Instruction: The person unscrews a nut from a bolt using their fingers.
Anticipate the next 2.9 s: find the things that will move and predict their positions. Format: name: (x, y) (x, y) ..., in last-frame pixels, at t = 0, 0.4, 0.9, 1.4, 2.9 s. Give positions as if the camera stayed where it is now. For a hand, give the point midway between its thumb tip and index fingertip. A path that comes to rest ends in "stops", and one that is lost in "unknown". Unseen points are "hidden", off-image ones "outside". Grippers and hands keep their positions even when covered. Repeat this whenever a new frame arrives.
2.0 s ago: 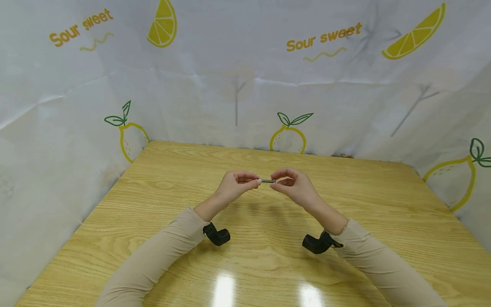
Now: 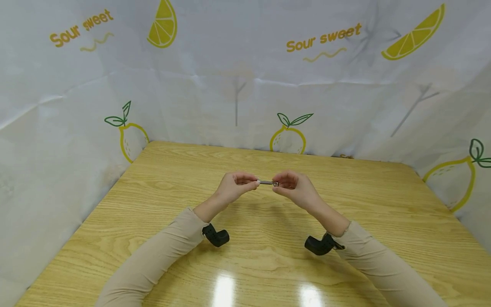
silver metal bolt: (265, 182) (262, 183) (256, 187) (254, 192) (251, 199)
silver hex nut: (275, 183) (278, 185) (281, 190) (282, 196) (281, 201)
left hand: (265, 182) (262, 183) (257, 186) (255, 192) (253, 198)
right hand: (279, 185) (281, 187) (286, 192) (286, 198) (287, 203)

